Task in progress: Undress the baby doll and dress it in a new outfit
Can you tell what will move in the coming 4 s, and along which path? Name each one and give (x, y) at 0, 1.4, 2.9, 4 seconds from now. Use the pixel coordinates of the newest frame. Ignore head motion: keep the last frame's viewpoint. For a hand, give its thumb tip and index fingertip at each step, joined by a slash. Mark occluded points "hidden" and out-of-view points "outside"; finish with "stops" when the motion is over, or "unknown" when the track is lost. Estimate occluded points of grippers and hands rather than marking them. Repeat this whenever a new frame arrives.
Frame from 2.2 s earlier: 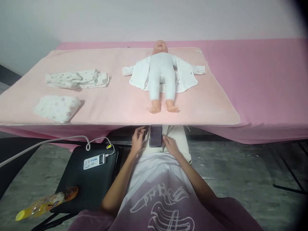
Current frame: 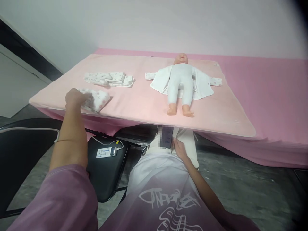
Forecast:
white baby pants with pink print: (94, 99) (182, 174) (194, 50) (208, 54)
left hand: (99, 91)/(81, 89) (181, 181)/(182, 164) outside/(191, 10) (210, 26)/(199, 32)
right hand: (175, 138)/(173, 146) (183, 168)/(180, 156) (217, 20)/(219, 30) outside/(240, 26)

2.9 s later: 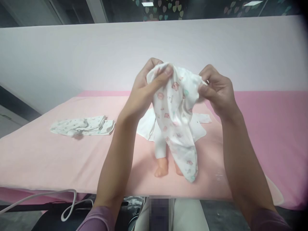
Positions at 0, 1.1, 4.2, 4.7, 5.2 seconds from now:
white baby pants with pink print: (177, 112) (196, 119) (183, 96) (193, 90) (189, 95)
left hand: (176, 64)/(165, 78) (192, 97)/(179, 96) (163, 67)/(169, 70) (178, 87)/(176, 80) (171, 88)/(180, 85)
right hand: (198, 86)/(201, 90) (247, 68)/(224, 88) unknown

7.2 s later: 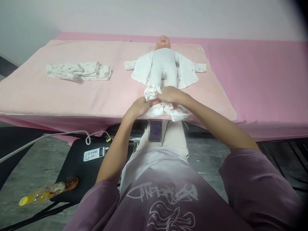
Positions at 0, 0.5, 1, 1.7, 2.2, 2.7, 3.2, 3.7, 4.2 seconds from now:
white baby pants with pink print: (161, 105) (164, 95) (163, 94) (166, 90) stops
left hand: (154, 101)/(154, 102) (152, 84)/(150, 82) (162, 80)/(156, 81) (163, 74)/(163, 76) (165, 84)/(164, 81) (165, 77)/(164, 79) (162, 86)/(164, 81) (164, 84)/(164, 82) (164, 82)/(164, 84)
right hand: (155, 97)/(160, 99) (159, 88)/(162, 88) (165, 87)/(165, 83) (171, 74)/(169, 80) (169, 73)/(171, 80) (168, 82)/(168, 84) (166, 77)/(164, 78) (167, 78)/(166, 81) (167, 71)/(163, 76)

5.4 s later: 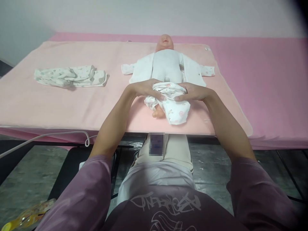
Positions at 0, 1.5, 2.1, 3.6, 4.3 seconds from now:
white baby pants with pink print: (170, 101) (166, 95) (174, 103) (179, 110) (179, 101)
left hand: (166, 101)/(171, 94) (160, 102)/(162, 98) (172, 102)/(176, 97) (176, 104)/(182, 103) (173, 104)/(177, 101)
right hand: (174, 100)/(169, 95) (178, 103)/(168, 97) (178, 107)/(181, 102) (180, 115)/(184, 110) (186, 101)/(183, 95)

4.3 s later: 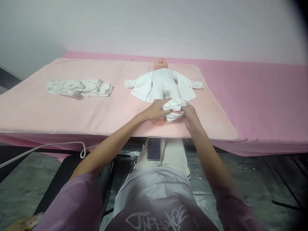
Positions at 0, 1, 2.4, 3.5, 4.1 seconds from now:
white baby pants with pink print: (174, 109) (170, 112) (168, 105) (164, 102) (164, 98)
left hand: (169, 111)/(173, 109) (165, 100)/(165, 104) (158, 89)/(157, 100) (154, 83)/(151, 90) (157, 74)/(152, 82)
right hand: (180, 109)/(177, 104) (182, 101)/(180, 105) (177, 89)/(176, 94) unknown

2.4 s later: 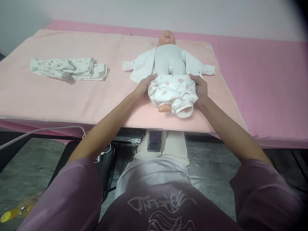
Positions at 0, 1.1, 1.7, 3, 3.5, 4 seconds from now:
white baby pants with pink print: (172, 93) (167, 90) (168, 84) (168, 89) (170, 85) (169, 86)
left hand: (161, 73)/(160, 86) (157, 64)/(152, 74) (161, 52)/(155, 64) (158, 58)/(153, 70) (156, 50)/(163, 66) (158, 51)/(153, 64)

